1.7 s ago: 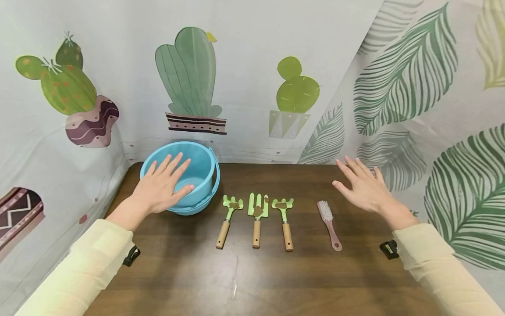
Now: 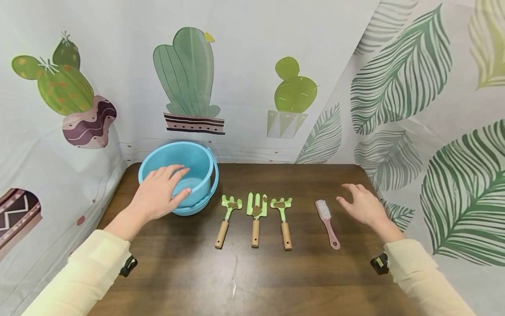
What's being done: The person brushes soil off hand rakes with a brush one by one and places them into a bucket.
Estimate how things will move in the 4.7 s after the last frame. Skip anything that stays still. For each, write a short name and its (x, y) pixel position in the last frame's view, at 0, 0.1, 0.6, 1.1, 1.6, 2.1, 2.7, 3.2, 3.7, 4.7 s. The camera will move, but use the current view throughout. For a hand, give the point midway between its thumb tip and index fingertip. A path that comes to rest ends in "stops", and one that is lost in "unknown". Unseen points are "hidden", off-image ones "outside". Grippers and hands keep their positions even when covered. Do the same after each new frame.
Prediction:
left hand: (190, 181) (191, 182) (199, 185) (209, 191) (218, 197) (226, 202) (229, 210) (228, 214) stops
right hand: (344, 192) (344, 193) (343, 203) (340, 215) (336, 222) (334, 225) stops

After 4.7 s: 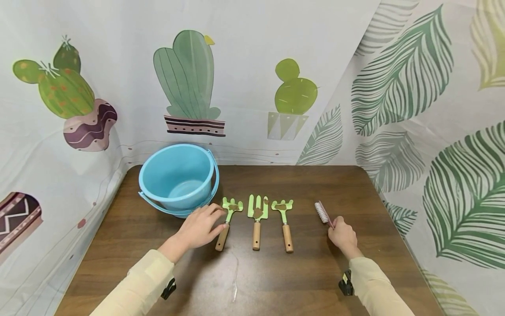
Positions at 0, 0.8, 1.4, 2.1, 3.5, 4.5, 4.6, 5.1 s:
pink brush with white bristles: (330, 224) (329, 224) (327, 225) (329, 221) (328, 217) (322, 214) (322, 213) (316, 211)
left hand: (228, 220) (226, 222) (226, 227) (228, 228) (223, 229) stops
right hand: (337, 230) (334, 229) (332, 232) (334, 228) (334, 222) (327, 218) (326, 218) (322, 217)

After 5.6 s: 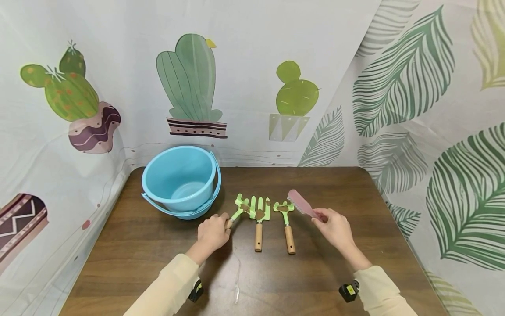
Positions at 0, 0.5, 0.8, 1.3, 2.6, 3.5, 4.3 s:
pink brush with white bristles: (310, 212) (297, 210) (289, 210) (278, 211) (271, 219) stops
green hand rake with wooden handle: (230, 221) (234, 222) (238, 223) (243, 225) (249, 228) (248, 226) (246, 225)
left hand: (229, 227) (233, 227) (237, 228) (242, 231) (249, 235) (247, 233) (244, 231)
right hand: (316, 217) (304, 215) (296, 215) (285, 217) (275, 224) stops

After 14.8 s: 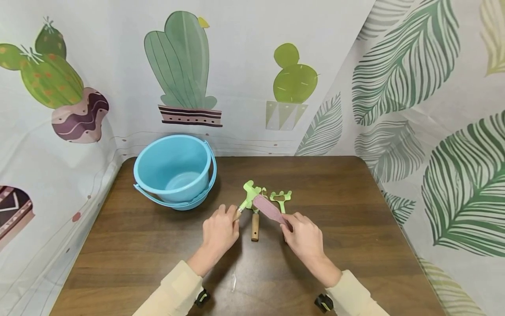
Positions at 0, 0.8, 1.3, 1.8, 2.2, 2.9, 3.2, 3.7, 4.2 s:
pink brush with white bristles: (279, 216) (287, 219) (290, 219) (293, 218) (294, 217) (289, 212) stops
left hand: (236, 218) (237, 219) (238, 220) (236, 222) (235, 222) (240, 224) (243, 224) (247, 226) (249, 225)
right hand: (285, 221) (294, 225) (296, 225) (299, 223) (301, 221) (295, 217) (294, 217) stops

